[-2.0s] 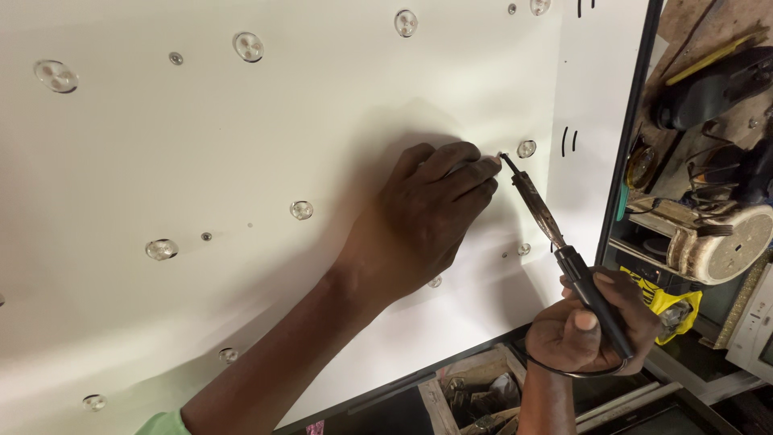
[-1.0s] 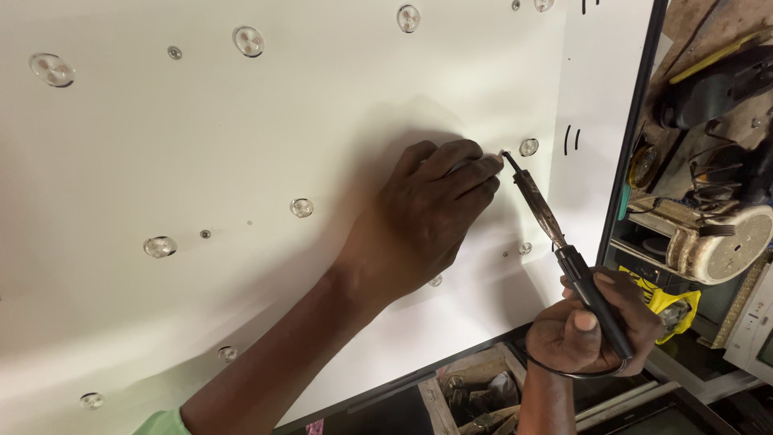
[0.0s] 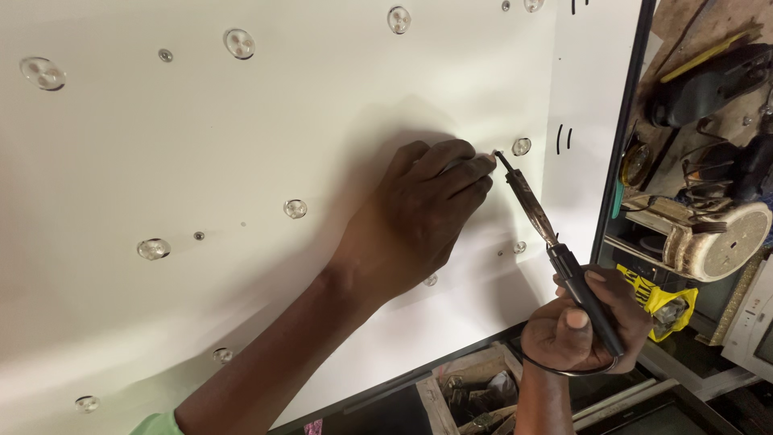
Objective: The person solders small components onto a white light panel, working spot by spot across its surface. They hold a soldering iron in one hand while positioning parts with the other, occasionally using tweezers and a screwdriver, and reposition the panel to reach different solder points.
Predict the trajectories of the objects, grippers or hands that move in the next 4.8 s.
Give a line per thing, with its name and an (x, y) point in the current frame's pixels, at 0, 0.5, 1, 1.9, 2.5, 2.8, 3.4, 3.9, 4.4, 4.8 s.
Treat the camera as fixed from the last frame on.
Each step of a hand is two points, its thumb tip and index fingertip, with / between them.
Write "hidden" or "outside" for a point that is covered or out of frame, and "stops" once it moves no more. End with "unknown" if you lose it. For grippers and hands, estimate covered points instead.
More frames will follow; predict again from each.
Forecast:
left hand: (462, 204)/(477, 186) (464, 203)/(478, 184) (460, 205)/(475, 189) (461, 208)/(481, 198) (461, 208)/(483, 183) (470, 204)/(483, 175) (470, 199)/(482, 173) stops
right hand: (592, 310)/(602, 283) (587, 310)/(598, 284) (597, 308)/(603, 282) (609, 302)/(608, 278) (600, 300)/(606, 275) (592, 299)/(600, 276) (585, 306)/(591, 280) (578, 309)/(589, 282) stops

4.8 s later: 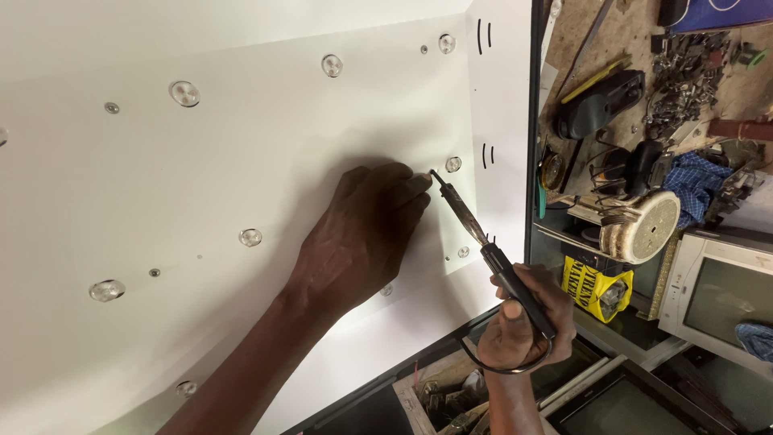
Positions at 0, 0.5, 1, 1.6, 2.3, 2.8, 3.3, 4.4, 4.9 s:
black-handled soldering iron: (492, 253) (489, 253) (489, 256) (509, 257) (532, 264) (598, 308) (638, 317) hidden hidden
left hand: (414, 211)/(422, 186) (413, 215)/(422, 196) (402, 214)/(419, 195) (389, 221)/(412, 194) (400, 214)/(411, 201) (389, 215)/(399, 201) (367, 215)/(376, 196) (426, 190)/(436, 171) unknown
right hand: (517, 303)/(523, 275) (513, 303)/(522, 276) (502, 308)/(509, 276) (484, 307)/(497, 275) (466, 302)/(473, 276) (571, 354)/(572, 333) (606, 354)/(610, 343) unknown

